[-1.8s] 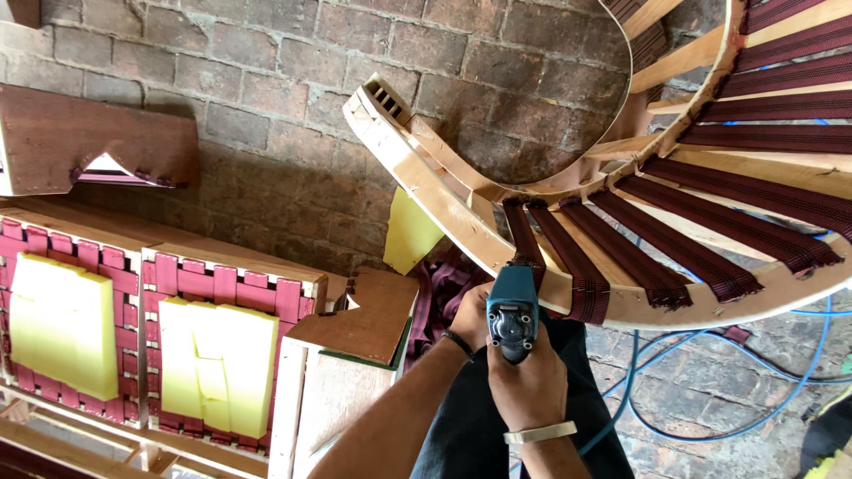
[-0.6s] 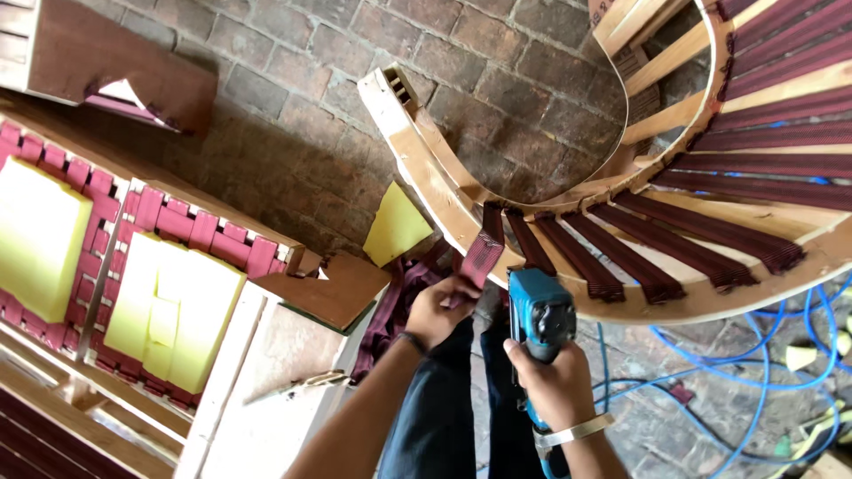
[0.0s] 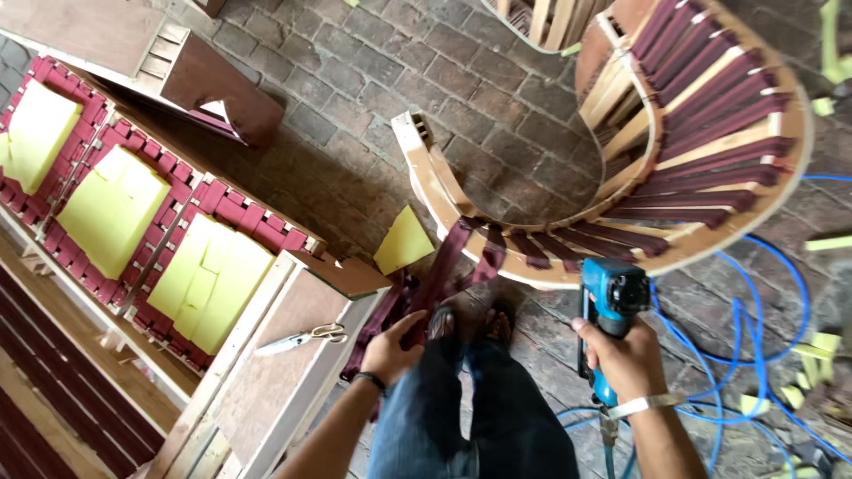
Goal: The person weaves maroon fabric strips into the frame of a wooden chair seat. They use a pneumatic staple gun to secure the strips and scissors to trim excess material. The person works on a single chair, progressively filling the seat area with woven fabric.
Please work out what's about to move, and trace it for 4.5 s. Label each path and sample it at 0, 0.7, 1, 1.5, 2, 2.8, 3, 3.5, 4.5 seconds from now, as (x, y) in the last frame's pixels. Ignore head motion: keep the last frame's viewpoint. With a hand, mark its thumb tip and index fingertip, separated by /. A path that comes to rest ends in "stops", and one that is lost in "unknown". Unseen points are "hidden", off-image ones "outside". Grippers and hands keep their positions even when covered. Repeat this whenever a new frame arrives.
blue pneumatic staple gun: (611, 303) outside outside outside outside hidden hidden hidden hidden
brass-handled scissors: (301, 341) (301, 341) (301, 341) (301, 341) (301, 341) (301, 341) (301, 341) (312, 316) (551, 256)
long maroon webbing strip: (415, 319) (415, 340) (440, 355) (490, 373) (456, 413) (392, 380) (380, 369) (387, 366) (462, 261)
left hand: (420, 347)/(423, 312) (428, 349)/(429, 331) (460, 369)/(448, 340) (525, 393)/(518, 370) (486, 442)/(475, 424) (402, 406)/(391, 396) (395, 392)/(386, 381) (396, 378)/(391, 370) (466, 258)/(468, 267)
right hand: (577, 324)/(586, 336) (744, 477)/outside outside outside outside (453, 365)/(450, 351) (402, 356)/(393, 344) (348, 310)/(343, 304) (597, 269)/(614, 285)

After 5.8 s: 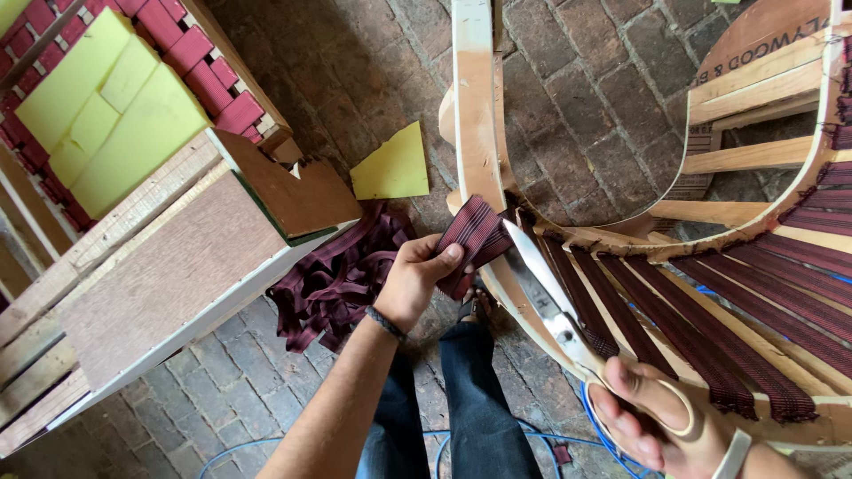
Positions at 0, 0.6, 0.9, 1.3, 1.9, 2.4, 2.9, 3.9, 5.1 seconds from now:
brass-handled scissors: (566, 333) (516, 341) (420, 351) (242, 273) (167, 274) stops
curved wooden chair frame: (672, 259) (672, 259) (672, 259) (672, 259) (584, 204) (637, 248) (674, 277) (678, 326) (691, 379)
long maroon webbing strip: (466, 250) (424, 261) (348, 303) (253, 349) (290, 316) (483, 179) (478, 206) (500, 288) (503, 300)
left hand: (459, 248)/(467, 264) (408, 258)/(419, 264) (332, 304)/(341, 313) (249, 361)/(263, 363) (291, 329)/(304, 334) (486, 191)/(478, 186) (499, 203)/(482, 210) (512, 272)/(510, 266) (520, 277)/(513, 272)
right hand: (618, 368)/(620, 417) (543, 394)/(555, 424) (435, 403)/(463, 414) (299, 292)/(307, 281) (514, 301)/(529, 289) (524, 302)/(565, 313) (527, 329)/(563, 332) (653, 407)/(680, 397) (682, 418)/(691, 425)

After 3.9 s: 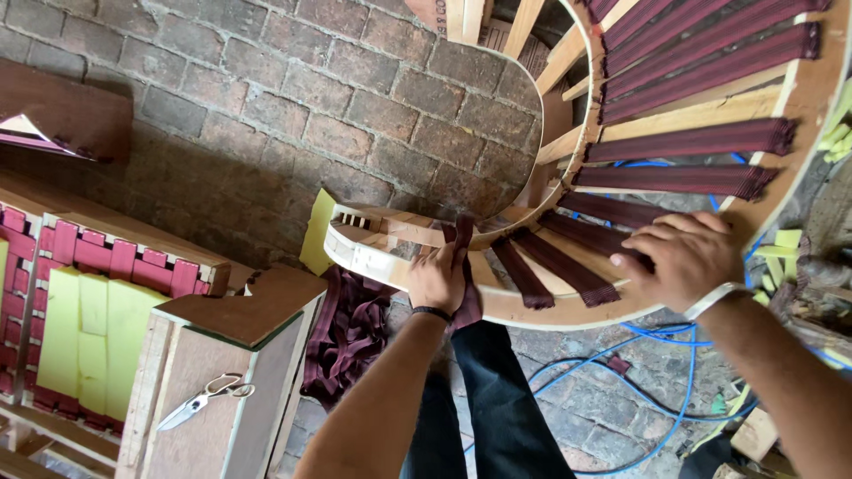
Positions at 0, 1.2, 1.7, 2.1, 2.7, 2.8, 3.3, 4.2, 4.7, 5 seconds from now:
curved wooden chair frame: (599, 200) (621, 221) (617, 209) (616, 207) (623, 208) (624, 205) (624, 192) (784, 28) stops
long maroon webbing strip: (461, 273) (470, 279) (463, 286) (459, 287) (460, 295) (459, 293) (463, 294) (677, 303) (680, 402) (682, 462)
left hand: (458, 255)/(456, 252) (466, 254)/(461, 255) (462, 259)/(455, 260) (457, 259)/(452, 261) (462, 262)/(452, 267) (462, 262)/(451, 266) (461, 263)/(454, 262) (714, 252)/(684, 243) (707, 364)/(679, 347) (710, 425)/(680, 403)
right hand: (622, 268)/(638, 245) (646, 258)/(660, 258) (640, 252)/(657, 252) (640, 255)/(657, 256) (640, 262)/(658, 261) (639, 259)/(658, 260) (645, 262)/(667, 256) outside outside outside

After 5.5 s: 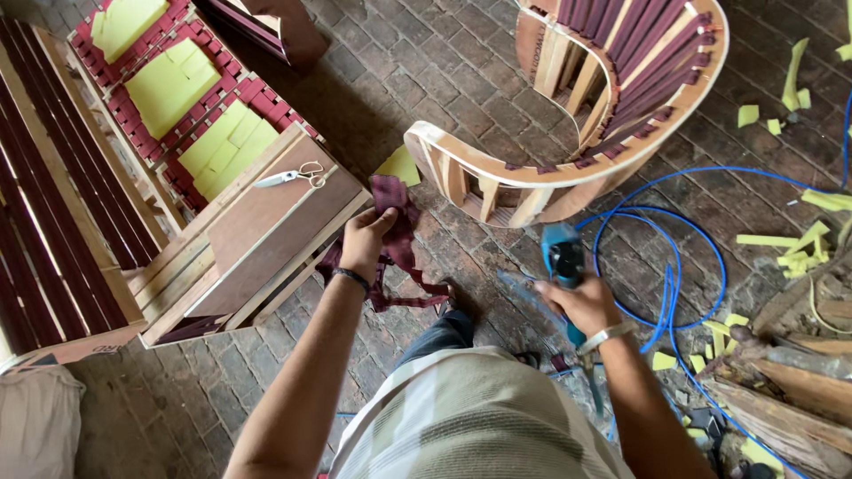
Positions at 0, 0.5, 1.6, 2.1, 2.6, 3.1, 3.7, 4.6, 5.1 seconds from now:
blue pneumatic staple gun: (563, 263) (484, 150) outside outside (676, 27) (714, 35) (568, 76) (480, 169) (489, 179)
long maroon webbing strip: (394, 224) (445, 165) (533, 110) (549, 95) (541, 108) (467, 151) (491, 166) (474, 170) (450, 201)
left hand: (393, 208)/(400, 208) (458, 176)/(466, 177) (500, 183)/(494, 182) (502, 165)/(481, 146) (482, 167)/(480, 159) (469, 148)/(452, 150) (490, 160)/(488, 153) (471, 168)/(463, 184) (459, 197)/(462, 201)
right hand: (542, 285)/(549, 289) (463, 182)/(476, 169) (584, 19)/outside (637, 2)/outside (669, 12)/(684, 1) (678, 88)/(690, 77) (583, 87)/(587, 73) (491, 176)/(491, 171) (501, 186)/(501, 175)

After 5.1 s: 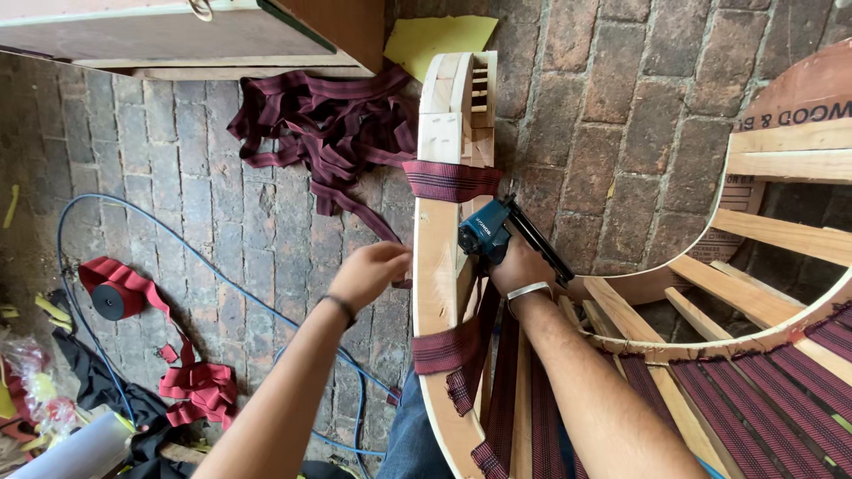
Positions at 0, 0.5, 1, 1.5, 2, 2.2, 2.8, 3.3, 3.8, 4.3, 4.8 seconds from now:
blue pneumatic staple gun: (495, 232) (500, 229) (498, 224) (534, 266) (514, 291) (506, 288) (506, 280) (502, 274) (503, 278) (546, 303) (566, 242)
long maroon webbing strip: (393, 239) (396, 238) (393, 238) (401, 245) (402, 249) (401, 248) (388, 235) (399, 248) (397, 251) (391, 166) (461, 187)
left hand: (408, 251)/(413, 251) (469, 222)/(480, 225) (478, 230)/(487, 233) (485, 223)/(488, 226) (484, 224)/(487, 227) (483, 225)/(486, 228) (425, 246)/(430, 245) (424, 274)/(429, 270) (410, 279)/(416, 273) (404, 259)/(399, 242) (450, 200)/(437, 179)
right hand: (497, 261)/(516, 242) (513, 260)/(524, 228) (511, 251)/(520, 233) (556, 296)/(554, 274) (552, 303)/(522, 276) (545, 302)/(530, 281) (546, 292)/(523, 270) (545, 289)/(529, 271) (545, 290)/(524, 272) (583, 328)/(561, 287) (566, 282)/(585, 263)

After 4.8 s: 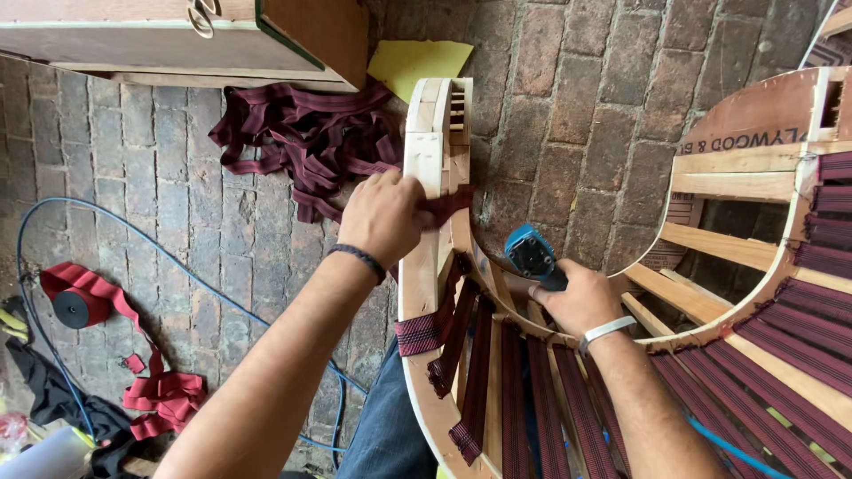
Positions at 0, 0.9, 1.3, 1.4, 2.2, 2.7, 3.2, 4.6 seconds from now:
blue pneumatic staple gun: (534, 257) (499, 219) (502, 221) (503, 219) (495, 220) (489, 219) (497, 212) (487, 267)
long maroon webbing strip: (439, 206) (437, 280) (393, 292) (394, 294) (431, 301) (430, 306) (423, 299) (431, 302)
left hand: (430, 218)/(418, 199) (432, 270)/(393, 210) (355, 295)/(348, 285) (349, 296)/(345, 290) (431, 229)/(421, 227) (458, 251)/(462, 250) (452, 249)/(452, 248) (447, 237)/(457, 236)
right hand: (534, 293)/(551, 277) (489, 250)/(502, 247) (492, 250)/(509, 246) (489, 248)/(502, 248) (478, 255)/(485, 251) (474, 246)/(487, 241) (478, 243)/(488, 236) (519, 281)/(498, 257)

